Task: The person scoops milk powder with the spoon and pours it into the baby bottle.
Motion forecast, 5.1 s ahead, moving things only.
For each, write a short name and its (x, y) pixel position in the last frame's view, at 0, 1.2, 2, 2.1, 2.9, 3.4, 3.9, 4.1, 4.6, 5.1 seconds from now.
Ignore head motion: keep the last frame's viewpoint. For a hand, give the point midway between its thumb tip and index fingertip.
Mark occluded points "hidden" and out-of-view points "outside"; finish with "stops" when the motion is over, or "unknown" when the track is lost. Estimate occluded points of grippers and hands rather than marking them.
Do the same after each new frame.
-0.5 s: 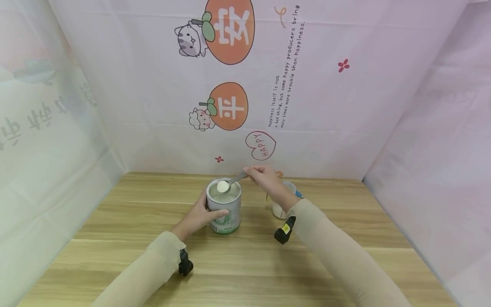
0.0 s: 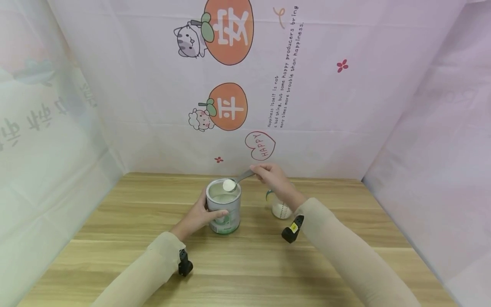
metal measuring spoon: (238, 179) (275, 176) (294, 178) (294, 178) (299, 180) (297, 182) (295, 185) (295, 184) (294, 186) (292, 188)
right hand: (258, 172) (295, 172) (314, 176) (314, 175) (322, 179) (319, 181) (312, 182) (310, 182) (306, 183) (304, 187)

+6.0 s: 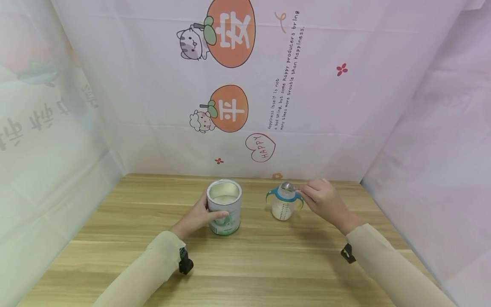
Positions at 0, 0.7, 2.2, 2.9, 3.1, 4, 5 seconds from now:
metal measuring spoon: (292, 188) (293, 187) (299, 182) (298, 182) (294, 181) (268, 177) (242, 181)
right hand: (303, 193) (306, 190) (320, 182) (318, 182) (314, 181) (289, 178) (263, 178)

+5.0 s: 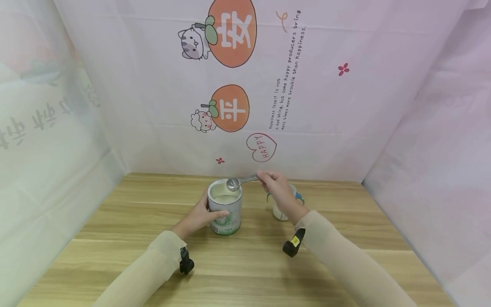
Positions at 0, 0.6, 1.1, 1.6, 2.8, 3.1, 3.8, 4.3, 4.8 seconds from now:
metal measuring spoon: (242, 181) (239, 186) (234, 190) (232, 193) (228, 195) (228, 196) stops
right hand: (264, 178) (258, 180) (246, 184) (239, 188) (232, 194) stops

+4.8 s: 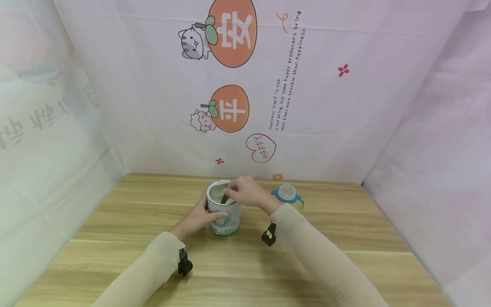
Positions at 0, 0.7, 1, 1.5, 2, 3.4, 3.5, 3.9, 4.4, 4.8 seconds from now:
metal measuring spoon: (225, 199) (227, 196) (227, 196) (230, 193) (230, 188) (232, 191) (232, 190) (238, 184) (244, 179) (255, 176)
right hand: (232, 195) (240, 189) (242, 189) (249, 186) (247, 181) (249, 182) (250, 182) (254, 177) (262, 172) (275, 171)

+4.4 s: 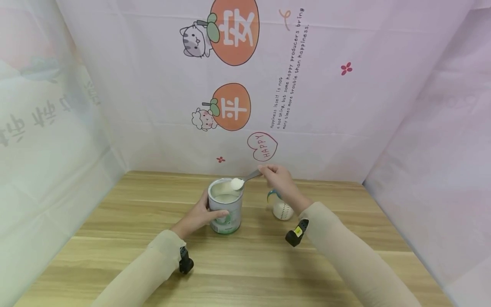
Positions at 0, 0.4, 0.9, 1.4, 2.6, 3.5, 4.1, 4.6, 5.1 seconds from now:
metal measuring spoon: (245, 178) (256, 175) (272, 175) (290, 177) (301, 181) (296, 186) stops
right hand: (263, 171) (277, 170) (292, 170) (309, 172) (324, 180) (311, 182) (307, 185) (303, 190) (302, 192)

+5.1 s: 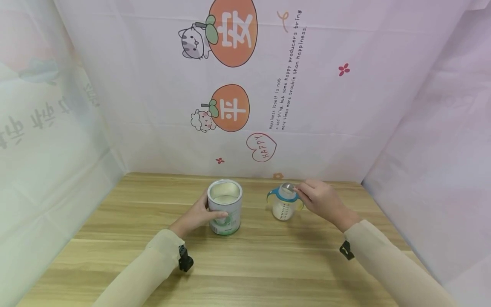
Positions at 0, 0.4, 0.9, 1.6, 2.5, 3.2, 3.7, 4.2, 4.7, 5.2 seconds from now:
metal measuring spoon: (292, 188) (292, 187) (292, 188) (292, 186) (296, 179) (288, 177) (271, 178) (249, 179) (239, 183) (235, 187)
right hand: (301, 192) (300, 192) (300, 192) (303, 189) (311, 176) (307, 175) (292, 174) (269, 173) (257, 176) (251, 180)

